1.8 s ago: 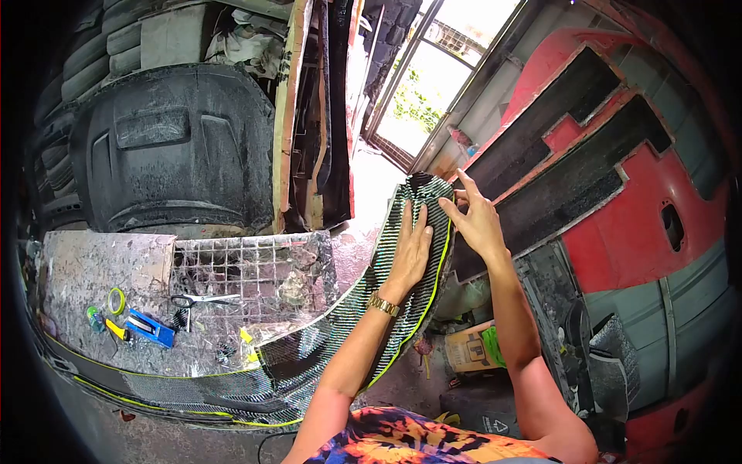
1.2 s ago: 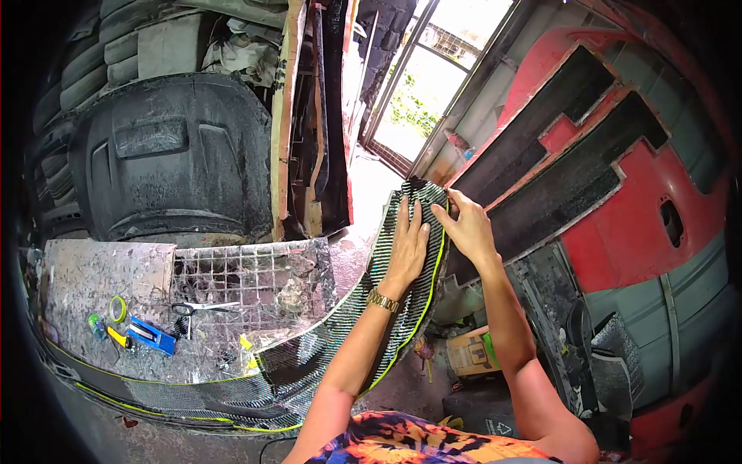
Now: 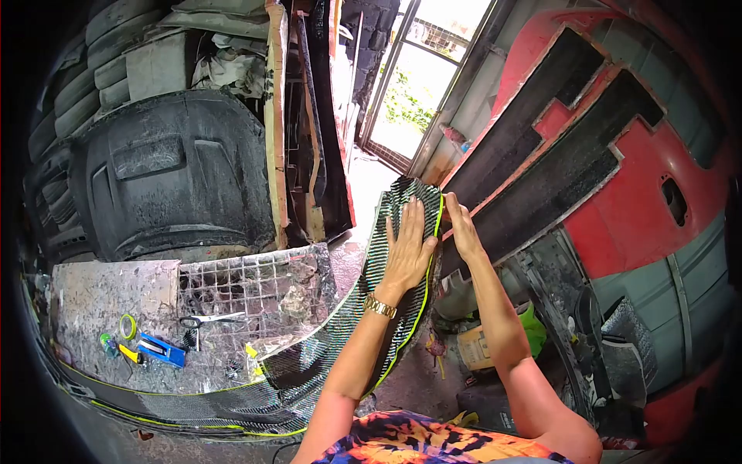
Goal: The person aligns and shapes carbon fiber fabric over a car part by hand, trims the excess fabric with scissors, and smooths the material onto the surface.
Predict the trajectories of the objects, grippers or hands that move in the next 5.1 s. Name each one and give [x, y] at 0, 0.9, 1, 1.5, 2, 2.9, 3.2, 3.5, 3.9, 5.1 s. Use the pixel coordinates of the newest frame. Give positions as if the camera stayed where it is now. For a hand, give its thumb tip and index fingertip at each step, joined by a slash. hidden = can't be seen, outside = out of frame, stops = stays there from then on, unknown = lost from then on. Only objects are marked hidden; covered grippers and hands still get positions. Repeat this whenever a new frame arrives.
left hand: [435, 237]/[416, 202] [433, 310]/[414, 269] [433, 318]/[412, 277] [431, 301]/[408, 263] [427, 299]/[409, 261] [414, 271]/[407, 242] [413, 250]/[405, 223] [416, 238]/[405, 210] unknown
right hand: [451, 193]/[430, 202] [447, 198]/[433, 195] [446, 197]/[428, 195] [445, 197]/[428, 197] [444, 196]/[429, 194] [444, 198]/[429, 207] [442, 198]/[429, 210] [440, 199]/[429, 203] [442, 199]/[430, 205] [422, 206]/[429, 201]

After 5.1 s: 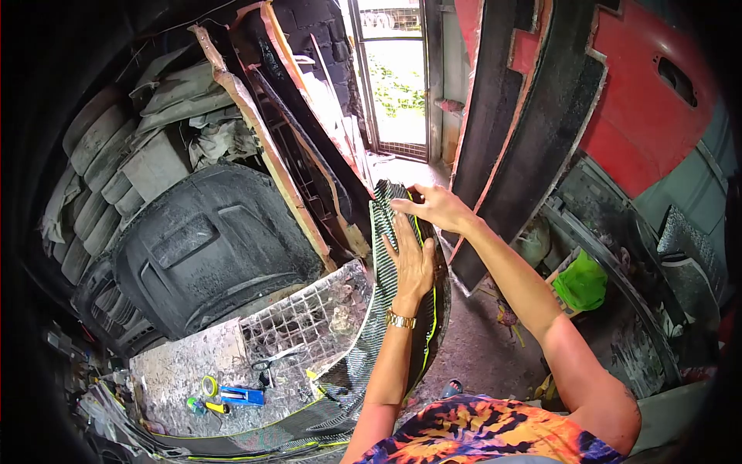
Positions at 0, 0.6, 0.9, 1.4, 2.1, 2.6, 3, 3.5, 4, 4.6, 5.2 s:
carbon fiber fabric sheet with yellow edge: [388, 299] [397, 308] [397, 309] [392, 316] [385, 324] [388, 324] [390, 329] [390, 327] stops
left hand: [427, 238]/[399, 214] [461, 283]/[417, 263] [465, 301]/[423, 277] [445, 317]/[421, 284] [434, 331]/[422, 301] stops
right hand: [394, 205]/[410, 194] [402, 206]/[421, 195] [402, 205]/[414, 192] [399, 206]/[416, 184] [394, 206]/[414, 175] [397, 203]/[412, 167] [399, 206]/[411, 163] [392, 200]/[417, 151] [440, 313]/[428, 311] [439, 307]/[434, 306] [440, 313]/[427, 312]

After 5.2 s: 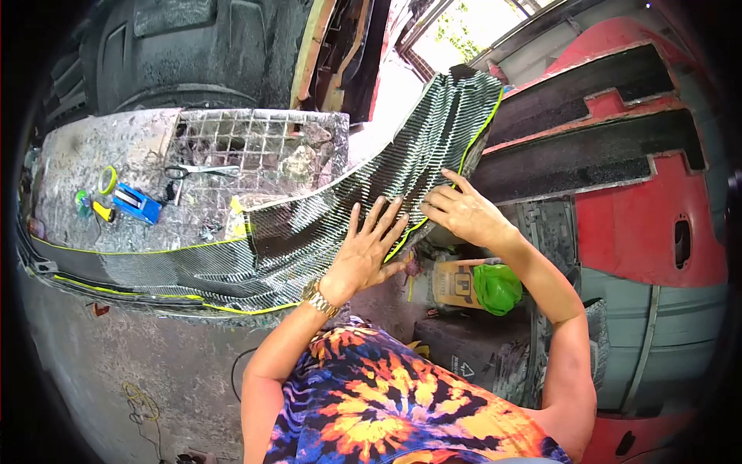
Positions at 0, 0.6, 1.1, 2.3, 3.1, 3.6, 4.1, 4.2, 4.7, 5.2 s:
right hand: [441, 216]/[428, 207] [442, 221]/[428, 205] [440, 219]/[427, 207] [442, 188]/[452, 210] [446, 186]/[454, 207] [424, 242]/[411, 222] [432, 243]/[411, 226] [429, 244]/[409, 226] [402, 264]/[382, 250] [402, 263]/[379, 249]

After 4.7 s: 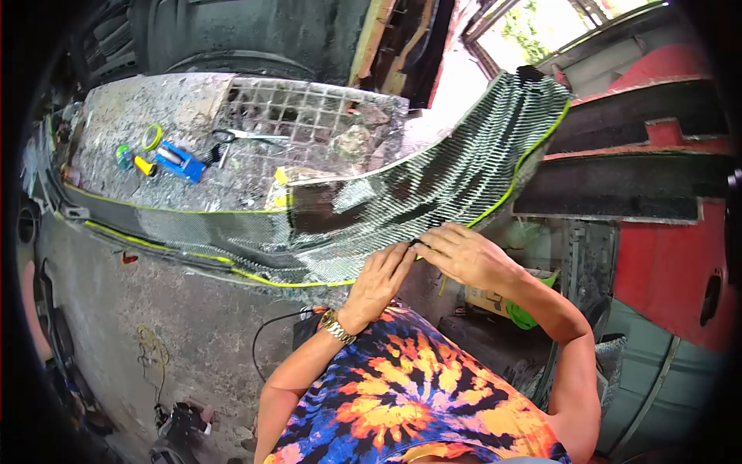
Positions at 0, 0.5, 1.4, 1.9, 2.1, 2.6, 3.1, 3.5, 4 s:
left hand: [400, 274]/[414, 247] [377, 279]/[386, 254] [342, 283]/[348, 264] [324, 284]/[325, 266] [319, 248]/[321, 234] [324, 258]/[321, 241] [312, 261]/[311, 243] [313, 263]/[311, 244] [308, 270]/[304, 252]
right hand: [440, 265]/[423, 246] [440, 263]/[420, 244] [429, 266]/[408, 248] [428, 267]/[409, 250] [427, 268]/[408, 249] [357, 286]/[341, 267] [361, 283]/[343, 267] [341, 287]/[326, 269] [332, 290]/[319, 271]

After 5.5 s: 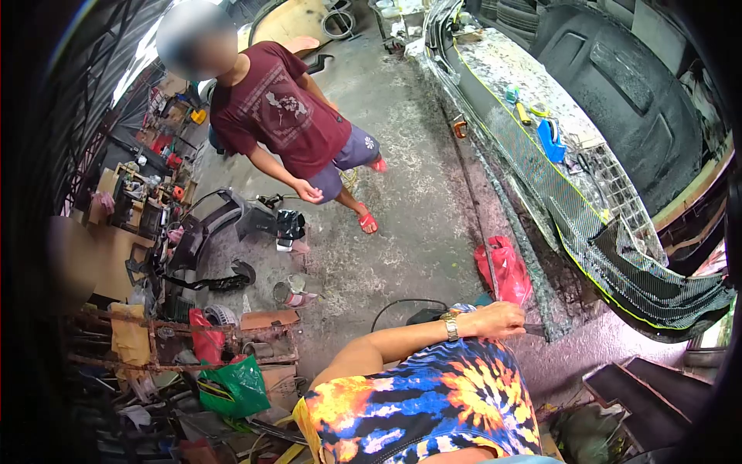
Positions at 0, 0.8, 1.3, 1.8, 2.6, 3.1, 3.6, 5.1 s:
left hand: [522, 335]/[513, 329] [530, 337]/[526, 333] [564, 311]/[563, 305] [603, 280]/[613, 271] [596, 239]/[594, 236] [594, 235]/[592, 232] [592, 270]/[603, 255] [593, 272]/[598, 256]
right hand: [508, 422]/[513, 425] [485, 441]/[485, 444] [564, 371]/[563, 369] [598, 332]/[600, 323] [684, 270]/[686, 260] [661, 276]/[664, 268] [619, 272]/[624, 259] [615, 281]/[620, 269]

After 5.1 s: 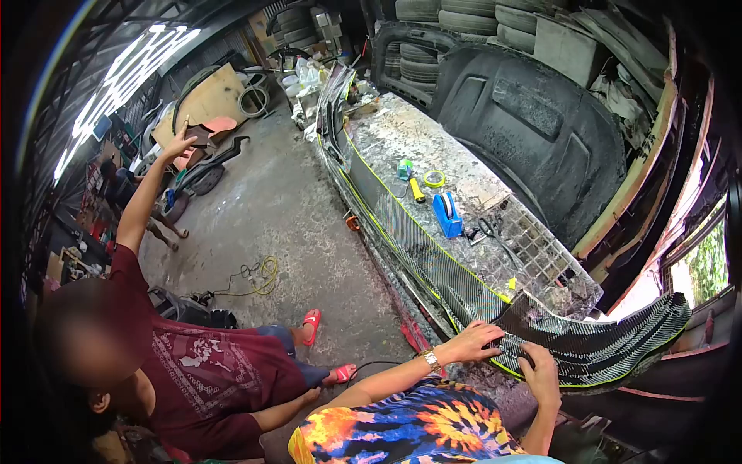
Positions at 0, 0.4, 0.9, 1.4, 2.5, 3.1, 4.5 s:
left hand: [498, 353]/[503, 333] [497, 352]/[502, 334] [498, 350]/[502, 333] [499, 350]/[503, 333] [481, 347]/[472, 346] [362, 103]/[356, 74] [505, 308]/[502, 314]
right hand: [520, 362]/[526, 348] [506, 368]/[509, 355] [497, 372]/[500, 360] [469, 388]/[469, 376] [484, 348]/[484, 347] [489, 375]/[487, 371] [501, 387]/[502, 384]

